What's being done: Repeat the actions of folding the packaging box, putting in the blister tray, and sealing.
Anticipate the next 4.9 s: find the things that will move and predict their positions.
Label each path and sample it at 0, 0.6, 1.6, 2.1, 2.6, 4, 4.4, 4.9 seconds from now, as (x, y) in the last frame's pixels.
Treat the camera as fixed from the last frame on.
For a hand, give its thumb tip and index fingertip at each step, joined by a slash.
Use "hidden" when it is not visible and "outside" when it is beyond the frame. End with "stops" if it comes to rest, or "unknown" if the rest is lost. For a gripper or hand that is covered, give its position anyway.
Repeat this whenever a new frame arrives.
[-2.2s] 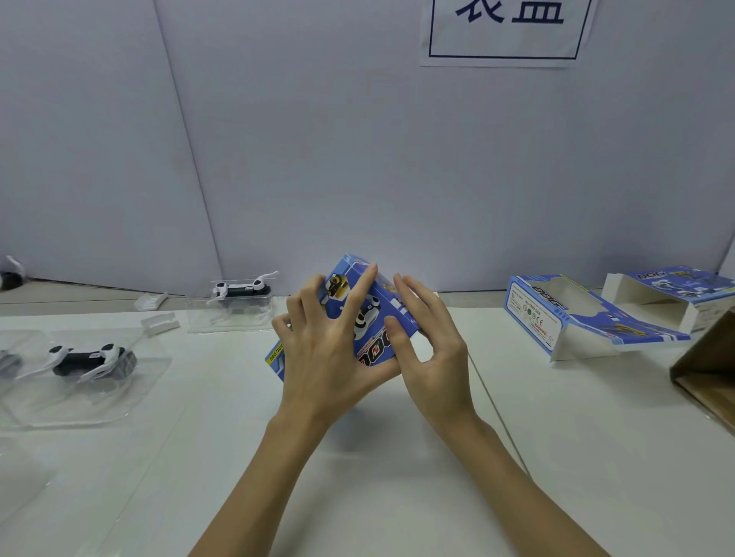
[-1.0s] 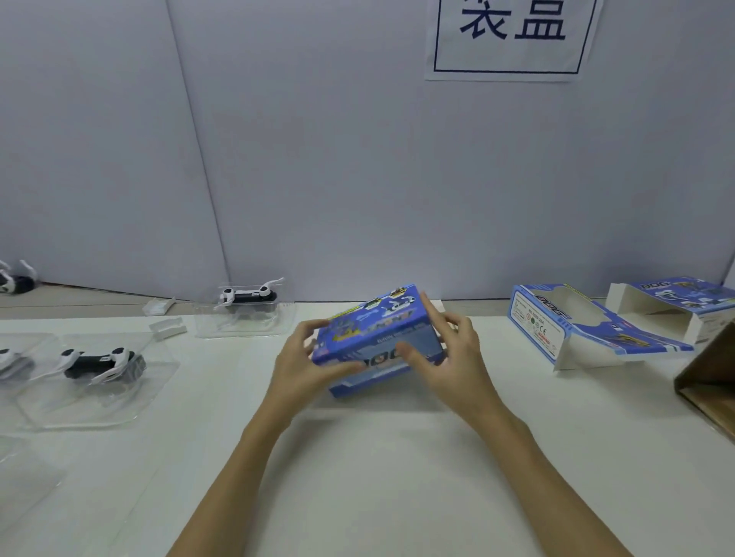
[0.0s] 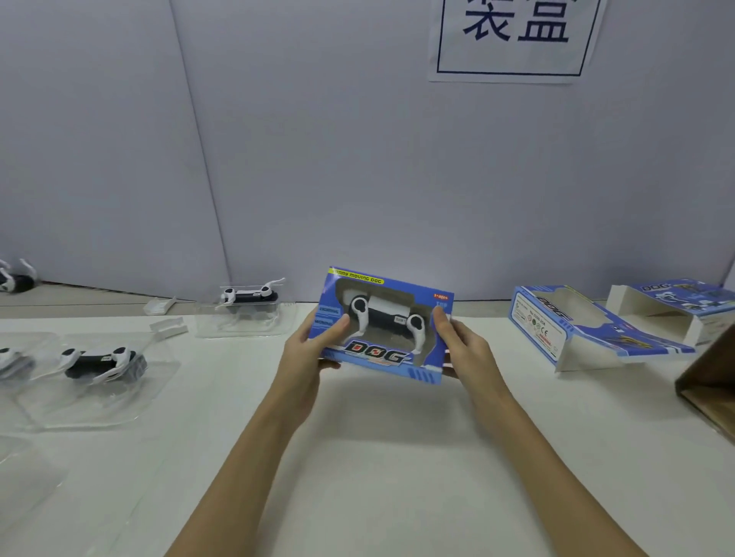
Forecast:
blue toy dog box: (381, 325) (357, 356) hidden hidden hidden hidden hidden hidden
blue toy dog box: (573, 328) (573, 328) (576, 324) (443, 355) (403, 378) (394, 361) (397, 382) (392, 401)
left hand: (347, 323)/(349, 312) (332, 324)/(328, 319) (336, 337)/(365, 363) (341, 326)/(356, 334) (371, 330)/(348, 305) (374, 341)/(394, 359) (379, 327)/(371, 311) (371, 331)/(353, 320)
right hand: (439, 311)/(423, 323) (417, 339)/(416, 385) (554, 344)/(585, 326) (510, 323)/(510, 313) (441, 321)/(461, 308) (419, 324)/(417, 330) (447, 302)/(434, 297) (417, 327)/(435, 311)

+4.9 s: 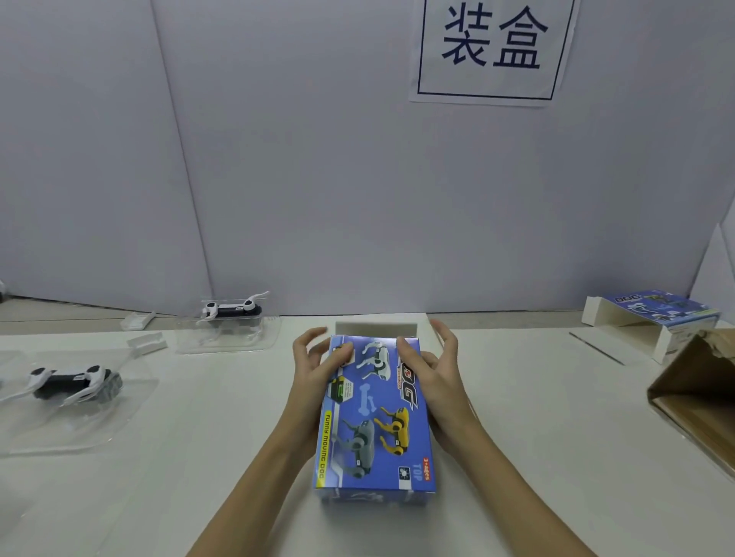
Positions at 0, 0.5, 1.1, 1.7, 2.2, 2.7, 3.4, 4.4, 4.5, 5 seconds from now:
blue toy dog box: (376, 416) (367, 414) (300, 360) hidden hidden (286, 359) (275, 352) (278, 352) (284, 353) (285, 358)
clear blister tray with toy dog: hidden hidden outside outside outside (411, 312) (395, 391) (402, 350) (396, 352) (390, 370)
left hand: (355, 345)/(337, 334) (344, 347)/(352, 355) (345, 400)/(360, 370) unknown
right hand: (400, 341)/(418, 325) (403, 341)/(408, 335) (367, 368)/(357, 381) outside outside (396, 338)/(416, 320) (406, 400)/(413, 350) (418, 358)/(414, 334) (413, 360)/(411, 331) (398, 381)/(395, 326)

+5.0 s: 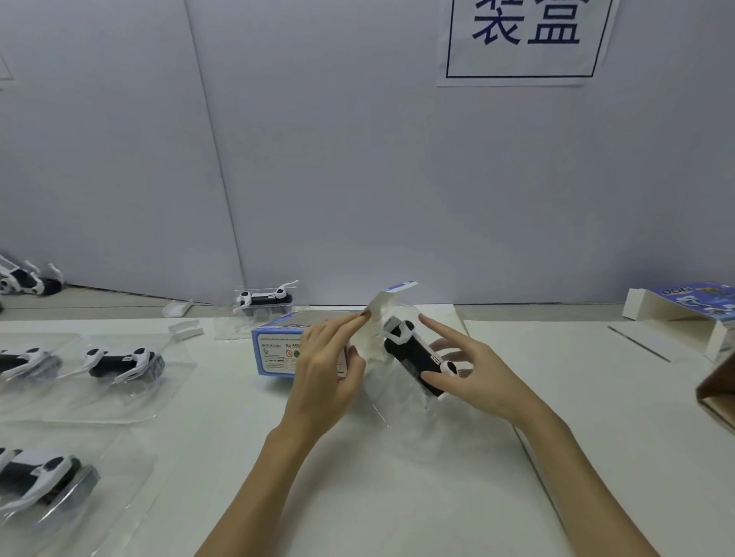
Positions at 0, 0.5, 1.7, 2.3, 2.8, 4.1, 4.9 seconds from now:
blue toy dog box: (312, 345) (315, 343) (353, 353) (358, 350) (391, 348) (405, 367) (405, 336)
clear blister tray with toy dog: (416, 359) (419, 361) (414, 374) (405, 362) (409, 340) (401, 316) hidden
left hand: (351, 349)/(362, 317) (331, 351)/(354, 315) (429, 379)/(413, 329) (392, 359)/(404, 317) (430, 379)/(389, 288) (391, 320)/(372, 296) (386, 337)/(354, 295)
right hand: (423, 370)/(421, 315) (433, 373)/(429, 319) (464, 360)/(448, 329) (421, 336)/(410, 344) (441, 316)/(439, 319) (447, 298)/(456, 266) (443, 308)/(453, 303)

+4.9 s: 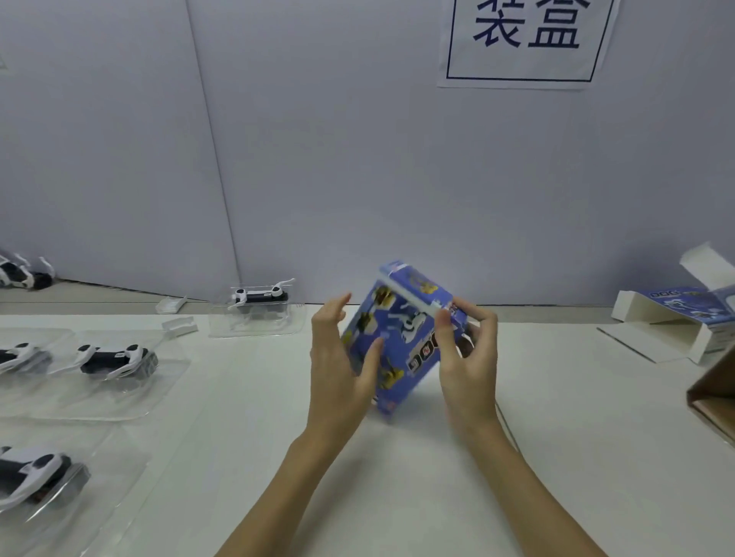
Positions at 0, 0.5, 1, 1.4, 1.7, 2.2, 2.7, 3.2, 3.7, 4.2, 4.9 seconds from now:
blue toy dog box: (402, 336) (349, 344) (347, 349) (345, 350) (344, 348) (340, 344) (336, 342) (337, 343) (336, 341) (334, 342) (354, 336)
left hand: (383, 337)/(352, 295) (406, 380)/(364, 295) (414, 387)/(396, 317) (411, 383)/(395, 316) (410, 371)/(387, 308) (406, 363)/(382, 302) (395, 345)/(362, 286) (404, 351)/(370, 296) (395, 345)/(362, 282) (392, 351)/(368, 294) (404, 364)/(368, 287)
right hand: (441, 309)/(451, 304) (415, 321)/(415, 329) (410, 333)/(407, 294) (406, 330)/(396, 295) (407, 332)/(402, 296) (407, 327)/(397, 296) (390, 344)/(402, 302) (409, 331)/(402, 302) (387, 346)/(393, 303) (385, 345)/(388, 304) (402, 337)/(408, 305)

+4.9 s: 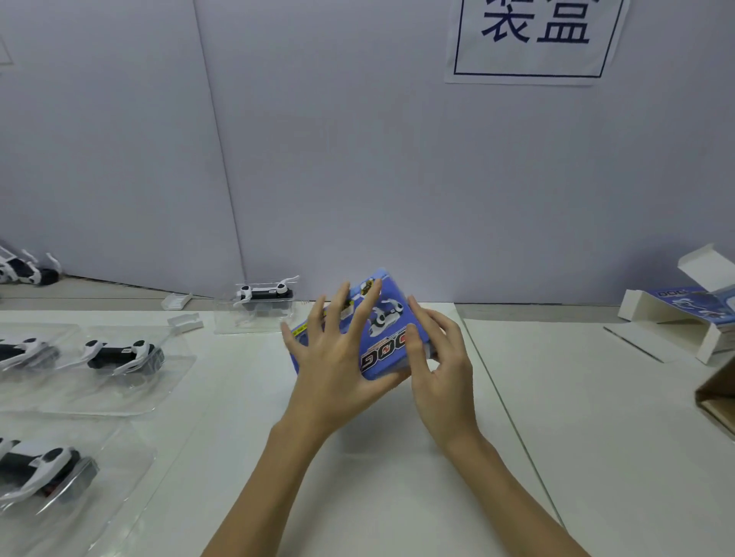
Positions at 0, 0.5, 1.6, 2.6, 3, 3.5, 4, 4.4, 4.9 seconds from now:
blue toy dog box: (361, 333) (361, 335) (699, 225) hidden hidden hidden hidden hidden hidden
blue toy dog box: (680, 319) (680, 319) (680, 319) (682, 317) (631, 313) (456, 289) (422, 329) (412, 346) (420, 355)
left hand: (410, 361)/(375, 284) (331, 312)/(300, 317) (327, 327)/(356, 343) (352, 344)/(366, 366) (348, 346)/(363, 367) (370, 367)/(362, 343) (417, 353)/(367, 290) (399, 328)/(361, 283) (405, 332)/(394, 305)
right hand: (409, 334)/(414, 303) (378, 366)/(413, 288) (674, 280)/(670, 299) (612, 343)/(630, 341) (578, 343)/(575, 337) (472, 320)/(445, 289) (489, 298)/(493, 285) (444, 311)/(471, 275) (451, 305)/(450, 290)

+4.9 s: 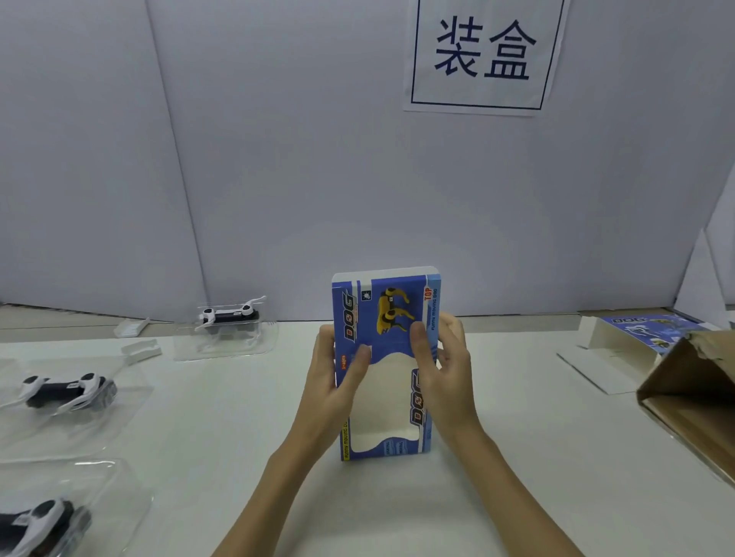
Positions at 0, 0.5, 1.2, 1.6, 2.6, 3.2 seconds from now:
blue toy dog box: (386, 373) (380, 366) (376, 401) (378, 405) (379, 402) (373, 400)
left hand: (371, 351)/(360, 325) (343, 342)/(324, 304) (356, 348)/(349, 339) (360, 351)/(332, 309) (367, 368)/(351, 334) (355, 342)/(324, 324)
right hand: (414, 323)/(413, 308) (360, 358)/(404, 313) (414, 329)/(417, 331) (425, 328)/(428, 301) (430, 330)/(415, 327) (421, 334)/(425, 311)

